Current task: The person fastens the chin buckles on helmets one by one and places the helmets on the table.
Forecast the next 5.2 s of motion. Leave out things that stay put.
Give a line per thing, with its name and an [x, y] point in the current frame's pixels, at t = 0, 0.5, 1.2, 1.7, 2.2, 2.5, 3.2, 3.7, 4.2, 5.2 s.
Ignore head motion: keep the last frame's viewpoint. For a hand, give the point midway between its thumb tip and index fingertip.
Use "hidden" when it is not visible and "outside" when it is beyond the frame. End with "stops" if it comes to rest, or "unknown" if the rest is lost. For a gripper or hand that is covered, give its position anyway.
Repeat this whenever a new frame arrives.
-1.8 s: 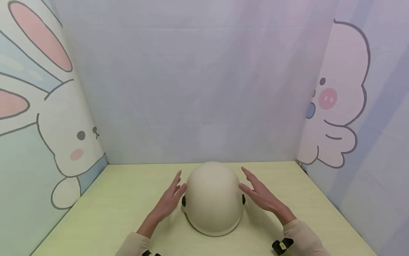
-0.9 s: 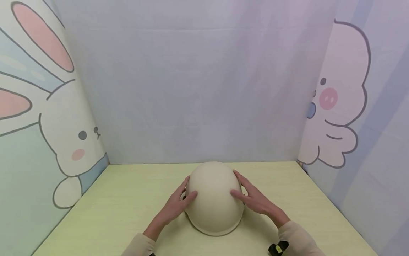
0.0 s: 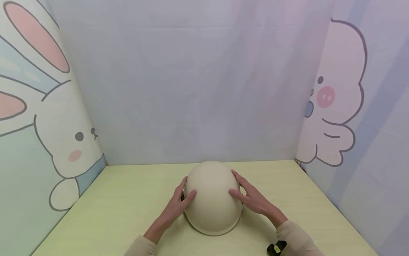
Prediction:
cream helmet with black lining and chin strap: [212, 198] [212, 198] [212, 195] [212, 194] [213, 193] [213, 193] [214, 189] [214, 188] [214, 185] [213, 180]
right hand: [233, 182] [234, 181] [235, 180] [232, 179] [223, 170] [221, 173] [223, 172] [223, 172] [228, 169] [232, 164]

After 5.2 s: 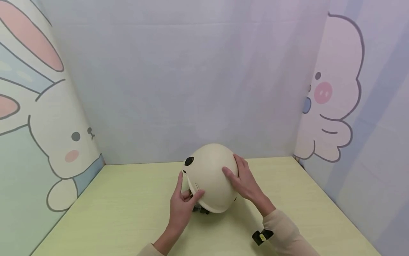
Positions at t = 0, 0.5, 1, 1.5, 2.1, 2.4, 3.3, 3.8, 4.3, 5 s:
cream helmet with black lining and chin strap: [212, 178] [213, 175] [213, 173] [213, 173] [212, 173] [213, 173] [216, 173] [218, 173] [219, 173] [220, 176]
left hand: [191, 183] [196, 187] [196, 185] [201, 189] [198, 187] [197, 186] [199, 184] [200, 184] [201, 185] [205, 188]

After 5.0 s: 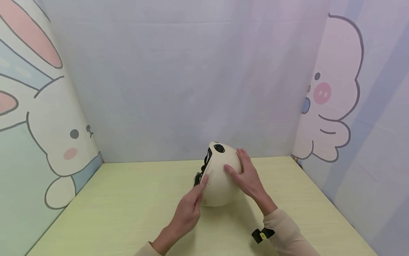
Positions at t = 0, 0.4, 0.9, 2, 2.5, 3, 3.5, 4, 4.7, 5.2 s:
left hand: [205, 187] [205, 186] [206, 187] [183, 177] [193, 190] [194, 191] [193, 189] [190, 187] [190, 184] [189, 182]

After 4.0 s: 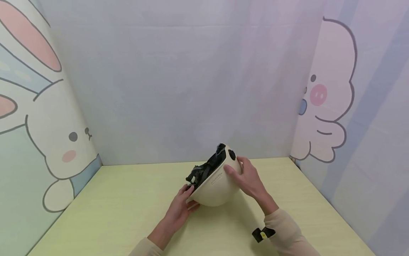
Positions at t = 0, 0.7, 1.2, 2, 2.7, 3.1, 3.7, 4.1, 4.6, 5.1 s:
cream helmet with black lining and chin strap: [215, 177] [215, 178] [213, 178] [210, 179] [209, 180] stops
left hand: [189, 188] [189, 186] [188, 184] [184, 182] [183, 180] [182, 181] [180, 179] [174, 176] [173, 172] [168, 170]
right hand: [232, 164] [235, 159] [236, 159] [235, 168] [235, 175] [234, 178] [233, 178] [229, 174] [214, 169] [205, 174]

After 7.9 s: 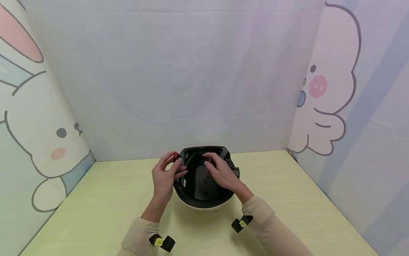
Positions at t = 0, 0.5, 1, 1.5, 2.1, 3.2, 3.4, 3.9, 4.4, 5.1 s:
left hand: [178, 157] [184, 162] [189, 163] [193, 164] [193, 165] [195, 167] [195, 167] [195, 167] [190, 165] [176, 163]
right hand: [203, 161] [203, 162] [203, 163] [199, 164] [198, 167] [199, 170] [197, 170] [197, 170] [198, 170] [200, 176]

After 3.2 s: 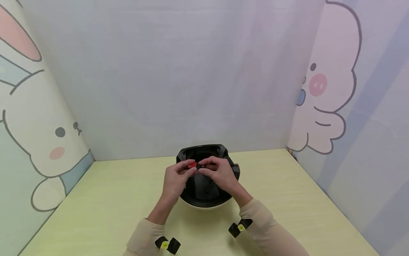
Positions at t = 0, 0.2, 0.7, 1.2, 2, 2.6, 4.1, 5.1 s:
left hand: [195, 167] [195, 166] [195, 166] [190, 164] [175, 163] stops
right hand: [199, 170] [197, 169] [197, 170] [198, 169] [200, 175] [191, 181] [199, 205] [206, 204]

